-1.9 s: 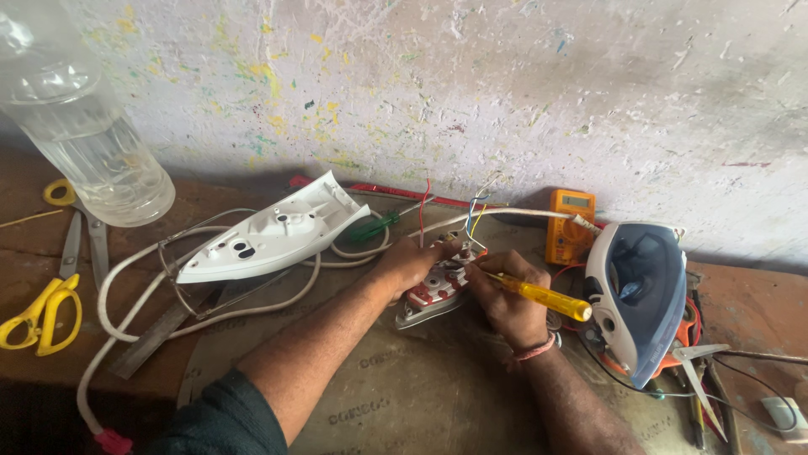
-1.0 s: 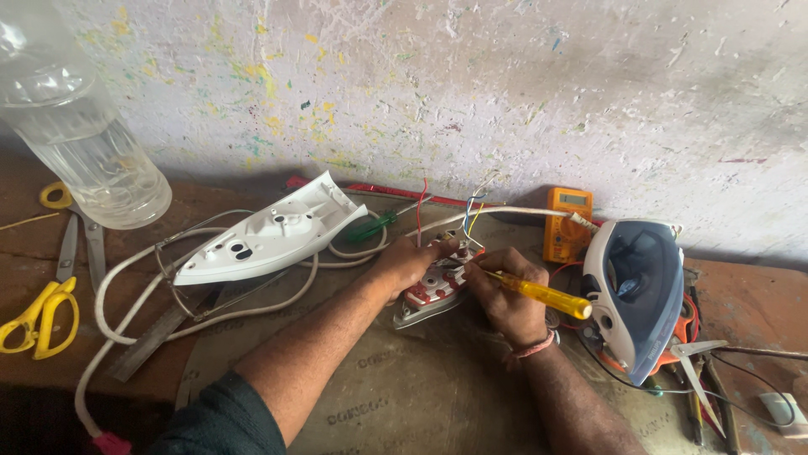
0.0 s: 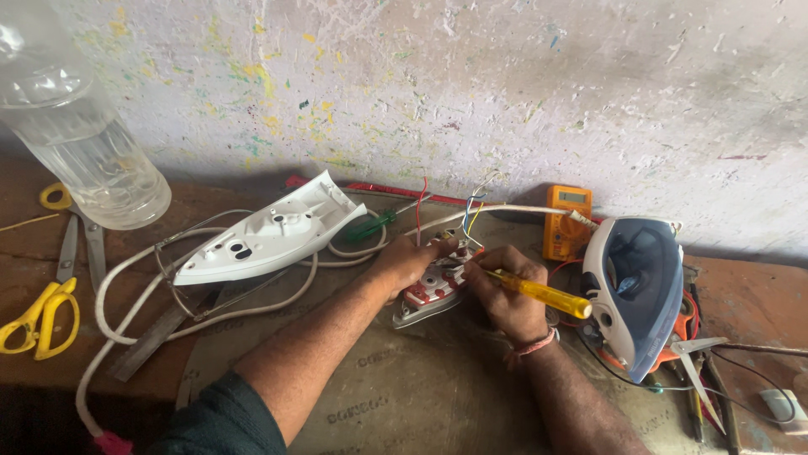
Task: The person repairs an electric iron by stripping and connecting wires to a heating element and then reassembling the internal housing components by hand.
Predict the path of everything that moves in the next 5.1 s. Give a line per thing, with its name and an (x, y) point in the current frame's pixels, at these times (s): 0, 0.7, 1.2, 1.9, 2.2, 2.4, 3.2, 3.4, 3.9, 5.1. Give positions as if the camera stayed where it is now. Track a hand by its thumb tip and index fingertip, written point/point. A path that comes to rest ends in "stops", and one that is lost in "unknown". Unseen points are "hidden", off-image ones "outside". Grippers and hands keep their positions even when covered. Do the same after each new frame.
yellow-handled screwdriver: (530, 289) (566, 283) (562, 221) (509, 196) (463, 211) (454, 209) (448, 210) (444, 220) (439, 218) (489, 229)
left hand: (454, 244)/(450, 252) (454, 242)/(452, 253) (445, 289)/(431, 251) (443, 239)/(445, 225) (436, 262)/(438, 249) (436, 258)/(432, 250) (430, 255)/(433, 251) (435, 256)/(436, 250) (442, 255)/(428, 250) (472, 260)/(463, 258)
right hand: (468, 270)/(477, 269) (495, 263)/(497, 262) (544, 235)/(546, 224) (489, 221)/(486, 202) (442, 229)/(444, 211) (441, 223)/(447, 202) (438, 219)/(465, 148) (448, 202)/(439, 157) (442, 205)/(428, 178) (486, 219)/(484, 164)

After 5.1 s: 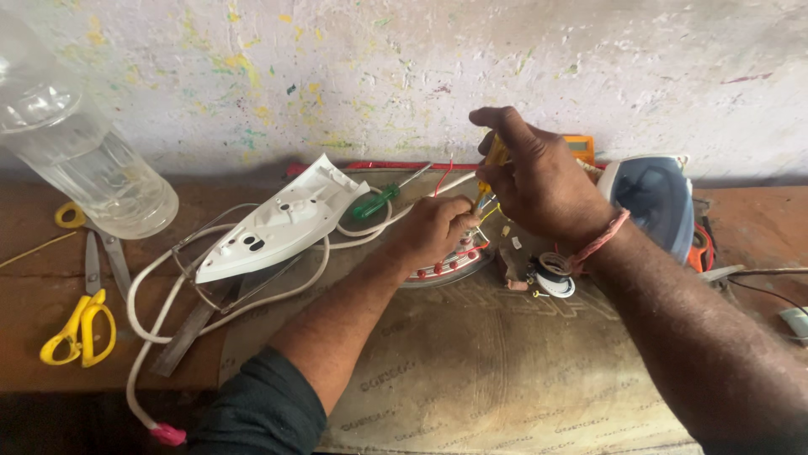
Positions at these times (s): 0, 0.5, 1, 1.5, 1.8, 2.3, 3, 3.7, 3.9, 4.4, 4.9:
yellow-handled screwdriver: (489, 179) (488, 176) (485, 173) (484, 171) (521, 166) (544, 250) stops
iron soleplate with heating element and wires: (452, 259) (451, 260) (451, 262) (452, 263) (448, 258) (439, 255) stops
left hand: (478, 219)/(469, 218) (481, 221)/(472, 222) (478, 220)/(466, 220) (477, 217)/(468, 220) (470, 217)/(462, 211) (428, 215)/(422, 213) (426, 222)/(422, 224) (422, 222)/(417, 214) (427, 219)/(424, 218) (435, 221)/(431, 220) (436, 237)/(434, 222)
right hand: (485, 173)/(476, 116) (486, 171)/(475, 127) (493, 154)/(479, 118) (485, 152)/(485, 115) (517, 161)/(521, 116) (541, 315)/(531, 304) (460, 266)/(466, 257) (449, 254)/(454, 252) stops

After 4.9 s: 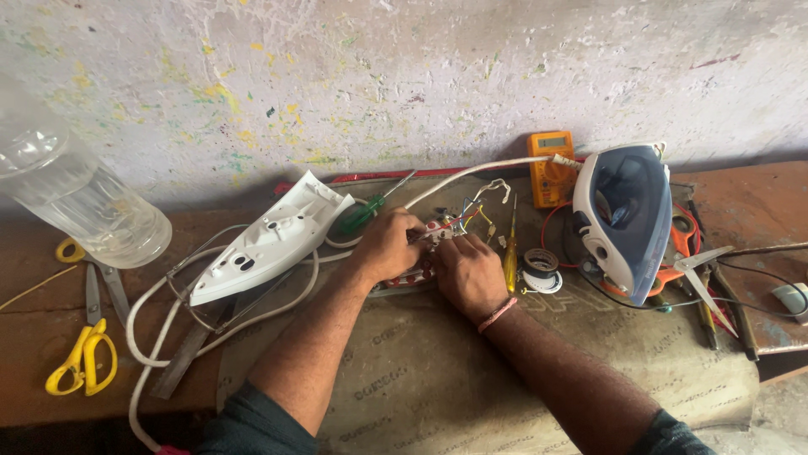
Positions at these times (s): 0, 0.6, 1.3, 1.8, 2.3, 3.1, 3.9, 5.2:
blue and white iron body with cord: (624, 220) (624, 220) (624, 220) (624, 220) (624, 220) (598, 138) (363, 173) (372, 296)
left hand: (424, 244)/(421, 230) (423, 247)/(424, 233) (430, 247)/(424, 227) (440, 251)/(426, 237) (446, 243)/(423, 227) (438, 209)/(417, 185) (318, 165)/(346, 145) (424, 290)/(483, 151)
right hand: (436, 256)/(445, 255) (434, 253)/(441, 253) (480, 219)/(488, 203) (476, 210)/(478, 206) (527, 222)/(539, 204) (544, 220)/(575, 169) (425, 275)/(452, 225) (359, 330)/(424, 194)

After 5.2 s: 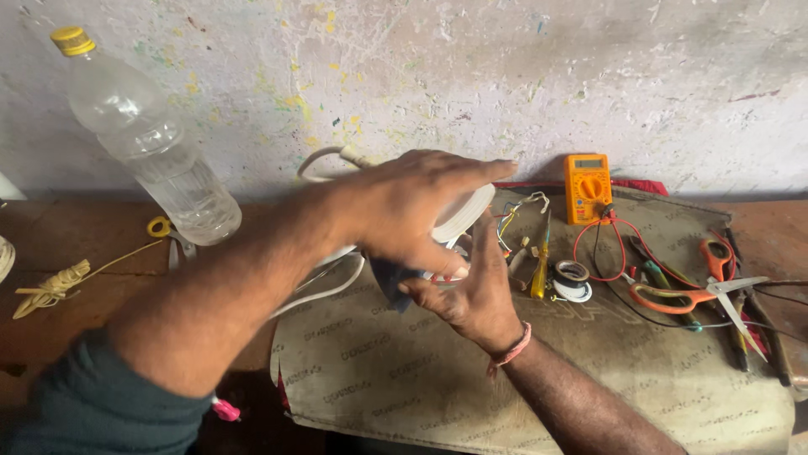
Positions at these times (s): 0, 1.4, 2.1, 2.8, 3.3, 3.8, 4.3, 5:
blue and white iron body with cord: (423, 253) (461, 256) (469, 247) (463, 244) (460, 241) (460, 243) (415, 219) (427, 234)
left hand: (460, 266)/(517, 156) (415, 289)/(398, 248) (459, 329)/(458, 294) (468, 273)/(497, 271) (482, 257)/(510, 248) (474, 248)/(506, 263) (338, 175)/(401, 164) (423, 240)/(426, 225)
right hand: (405, 291)/(466, 190) (479, 302)/(479, 229) (523, 275)/(522, 200) (501, 260)/(488, 178) (478, 246)/(487, 170) (477, 234)/(524, 176) (454, 342)/(481, 253) (437, 314)/(467, 259)

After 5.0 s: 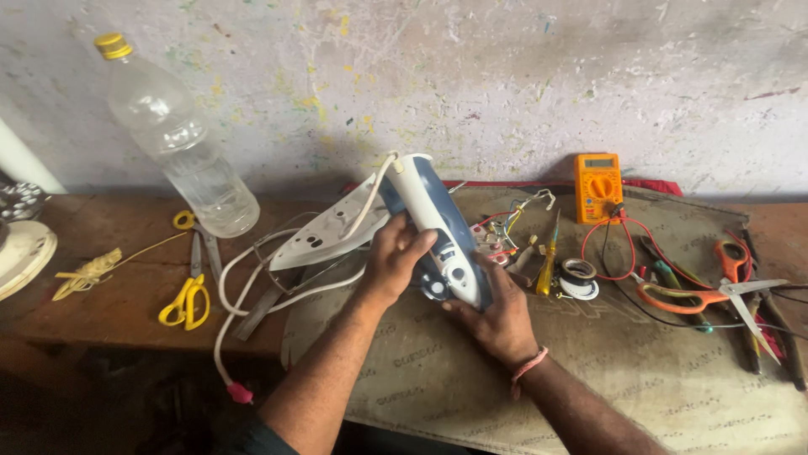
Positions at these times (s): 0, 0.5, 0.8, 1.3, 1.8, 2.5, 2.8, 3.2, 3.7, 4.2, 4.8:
blue and white iron body with cord: (436, 227) (431, 230) (428, 231) (427, 229) (434, 224) (442, 218) (444, 218) (440, 210) (404, 204) (412, 205) (413, 206)
left hand: (431, 233)/(435, 218) (429, 249)/(431, 223) (430, 251)/(428, 230) (431, 261)/(427, 223) (424, 256)/(423, 219) (423, 235)/(426, 230) (425, 241)/(429, 233) (417, 246)/(417, 221) (374, 210)/(387, 193) (428, 213)/(422, 192) (432, 219)/(427, 198)
right hand: (444, 306)/(475, 252) (442, 308)/(470, 253) (436, 312)/(462, 255) (439, 311)/(466, 254) (444, 313)/(471, 255) (444, 320)/(472, 260) (453, 312)/(484, 252) (459, 308)/(487, 254) (444, 328)/(451, 293) (443, 325)/(441, 285) (438, 322)/(443, 277)

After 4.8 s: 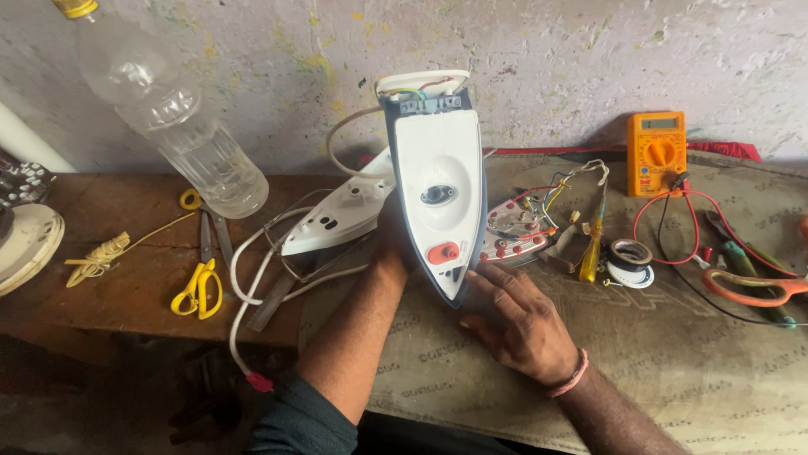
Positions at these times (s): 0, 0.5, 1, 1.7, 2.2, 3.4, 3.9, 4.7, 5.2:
blue and white iron body with cord: (434, 187) (436, 188) (437, 188) (437, 189) (441, 193) (447, 209) (453, 209) (479, 217) (468, 215)
left hand: (458, 201)/(452, 175) (449, 204)/(438, 179) (452, 208)/(439, 182) (449, 209)/(439, 186) (446, 204)/(438, 181) (420, 189)/(434, 182) (415, 196)/(427, 179) (421, 240)/(415, 196) (414, 230)/(424, 197)
right hand: (466, 322)/(471, 273) (470, 324)/(478, 274) (473, 324)/(483, 271) (472, 326)/(482, 276) (471, 329)/(481, 276) (472, 183)/(476, 165) (493, 195)/(501, 173) (463, 316)/(482, 233) (474, 313)/(484, 235)

